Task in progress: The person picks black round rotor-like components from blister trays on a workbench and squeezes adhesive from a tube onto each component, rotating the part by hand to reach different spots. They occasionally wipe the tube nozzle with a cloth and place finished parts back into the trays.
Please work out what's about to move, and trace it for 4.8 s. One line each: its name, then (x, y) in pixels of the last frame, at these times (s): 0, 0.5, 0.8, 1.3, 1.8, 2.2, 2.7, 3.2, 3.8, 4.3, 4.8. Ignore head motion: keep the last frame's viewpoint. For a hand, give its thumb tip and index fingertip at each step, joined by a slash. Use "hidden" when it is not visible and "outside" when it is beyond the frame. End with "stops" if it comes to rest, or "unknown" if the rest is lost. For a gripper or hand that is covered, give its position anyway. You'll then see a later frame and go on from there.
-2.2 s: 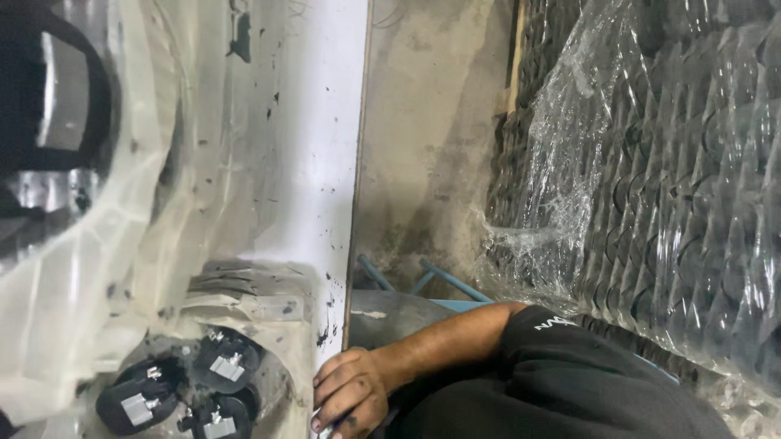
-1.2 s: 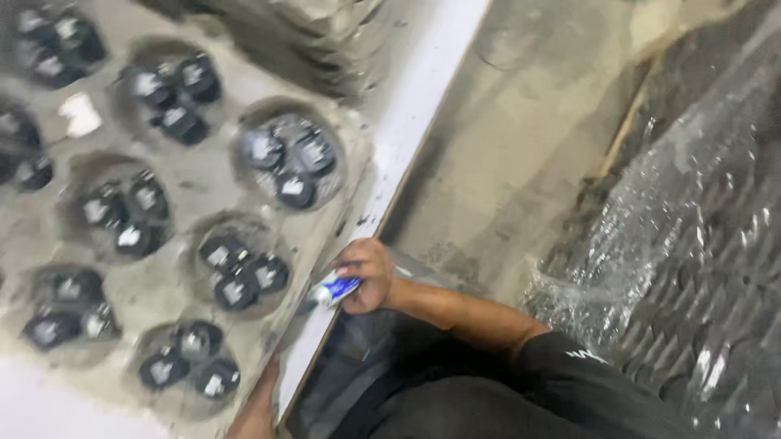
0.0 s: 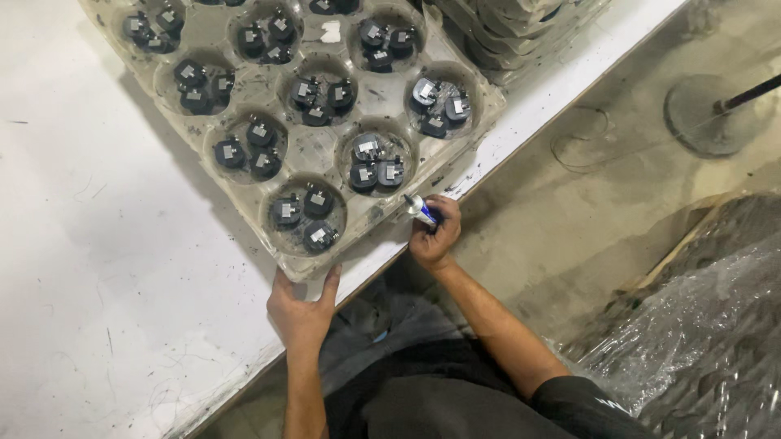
blue and white adhesive tube: (422, 211) (471, 246) (509, 187) (607, 93) outside outside outside outside outside outside outside
left hand: (337, 268)/(300, 252) (343, 298)/(304, 275) (353, 313)/(314, 283) (324, 309)/(280, 289) (338, 283)/(295, 293) (327, 266)/(294, 290) (631, 106)/(608, 99) outside outside outside outside
right hand: (423, 217)/(433, 202) (457, 252)/(473, 235) (500, 199)/(500, 181) (626, 105)/(628, 90) outside outside outside outside outside outside outside

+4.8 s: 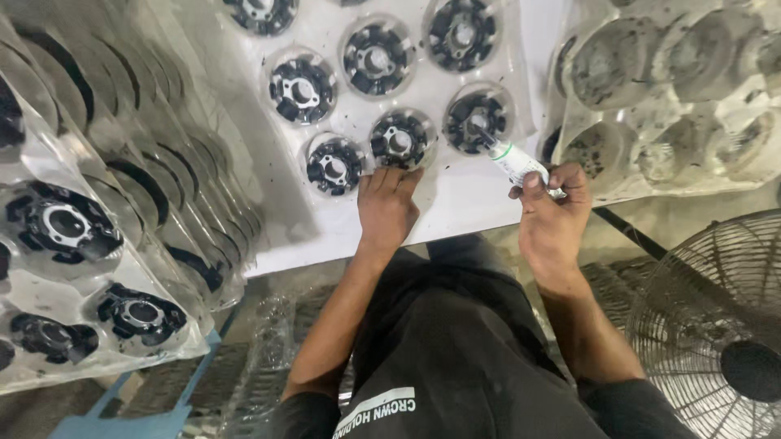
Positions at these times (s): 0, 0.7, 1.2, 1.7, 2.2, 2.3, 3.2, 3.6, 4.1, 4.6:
blue and white adhesive tube: (522, 166) (451, 209) (478, 241) (488, 251) (476, 246) (476, 245) (479, 250) (486, 240) (490, 247) (479, 239)
black round rotor component: (334, 165) (337, 164) (342, 177) (362, 197) (371, 193) (371, 189) (365, 187) (373, 194) (379, 194) (374, 190)
left hand: (406, 195)/(421, 172) (334, 170)/(317, 144) (361, 202)/(331, 141) (319, 218)/(378, 181) (331, 197)/(386, 171) (330, 193)/(384, 169) (307, 189)/(352, 164) (316, 195)/(358, 163) (325, 190)/(372, 161) (312, 188)/(352, 153)
right hand: (532, 178)/(551, 184) (459, 220)/(492, 220) (486, 244)/(528, 259) (511, 250)/(536, 280) (498, 254)/(529, 284) (496, 255)/(530, 282) (501, 257)/(537, 284) (512, 240)/(534, 276) (510, 254)/(540, 286) (513, 240)/(541, 278)

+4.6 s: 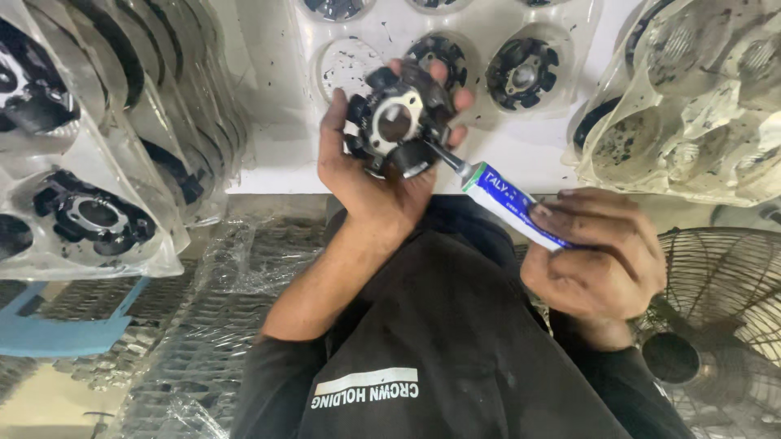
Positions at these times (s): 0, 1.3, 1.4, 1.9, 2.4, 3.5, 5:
blue and white adhesive tube: (510, 204) (581, 184) (577, 225) (579, 303) (555, 315) (553, 311) (650, 244)
black round rotor component: (397, 122) (346, 74) stops
black round rotor component: (334, 6) (326, 7) (370, 100) (446, 374) (428, 425) (391, 316) outside
left hand: (324, 102)/(382, 70) (352, 24)/outside (384, 131)/(348, 56) outside/(456, 299) outside/(472, 316) (295, 254)/(378, 205) outside
right hand: (547, 212)/(569, 258) (577, 202)/(621, 228) (589, 231)/(633, 270) (609, 300)/(636, 365) (590, 326)/(611, 385) (583, 326)/(614, 377) (650, 252)/(707, 308)

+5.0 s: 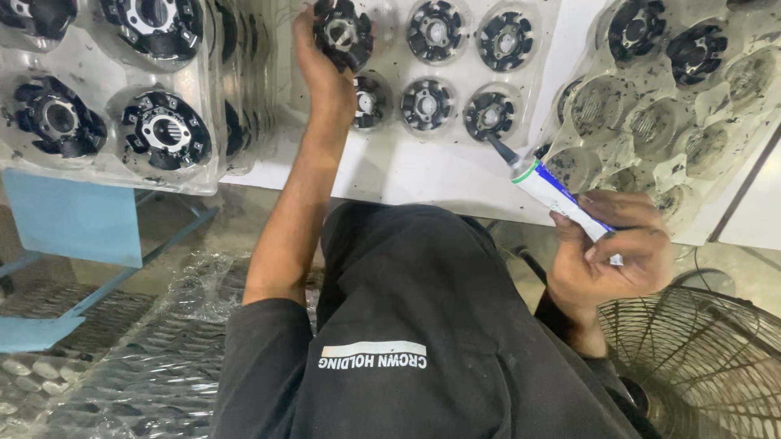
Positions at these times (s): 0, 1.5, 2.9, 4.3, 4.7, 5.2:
blue and white adhesive tube: (556, 199) (557, 159) (519, 204) (522, 204) (533, 194) (535, 194)
black round rotor component: (342, 33) (365, 17) stops
black round rotor component: (436, 32) (428, 27) (431, 137) (413, 113) (431, 123) (431, 117)
left hand: (304, 14)/(330, 3) (435, 47)/(420, 23) (370, 143)/(445, 101) (348, 98)/(398, 64) (366, 98)/(420, 78) (367, 84)/(425, 62)
right hand: (557, 205)/(595, 243) (551, 174)/(584, 193) (532, 201)/(565, 245) (555, 199)/(575, 246) (560, 190)/(577, 243) (561, 189)/(585, 241)

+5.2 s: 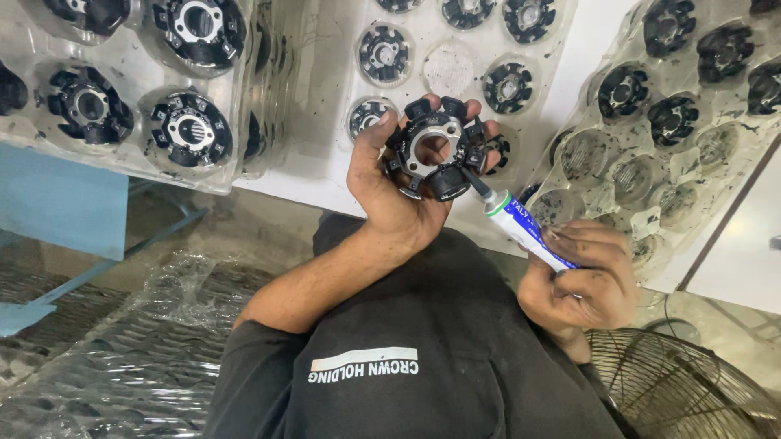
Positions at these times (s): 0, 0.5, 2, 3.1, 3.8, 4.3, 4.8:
blue and white adhesive tube: (522, 229) (560, 211) (434, 187) (31, 193) (9, 200) outside outside
black round rotor component: (436, 150) (427, 99) (432, 67) stops
left hand: (383, 115)/(437, 102) (388, 70)/(426, 68) (241, 190)/(235, 179) (22, 178)/(10, 164) outside outside unknown
right hand: (545, 227)/(563, 276) (561, 220)/(587, 262) (438, 199)/(475, 225) (23, 210)/(67, 238) outside/(37, 244) outside outside

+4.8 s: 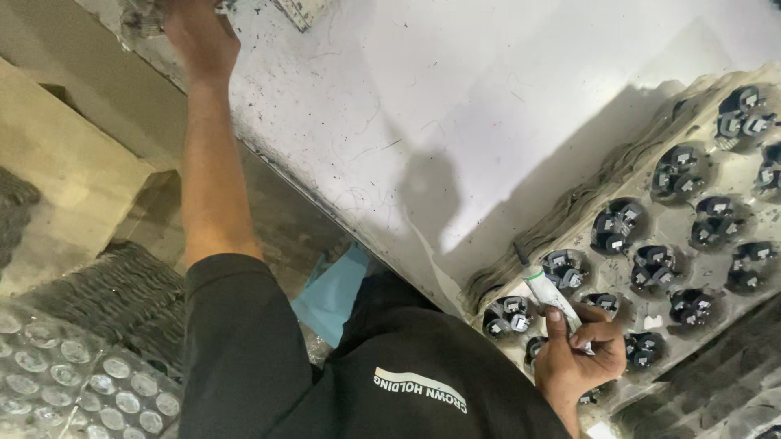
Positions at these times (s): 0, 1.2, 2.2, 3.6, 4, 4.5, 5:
blue and white adhesive tube: (555, 302) (536, 277) outside outside outside outside outside
stained white cloth: hidden (502, 211) outside outside outside outside outside
right hand: (555, 311)/(573, 340) (538, 284)/(564, 303) outside outside outside outside outside

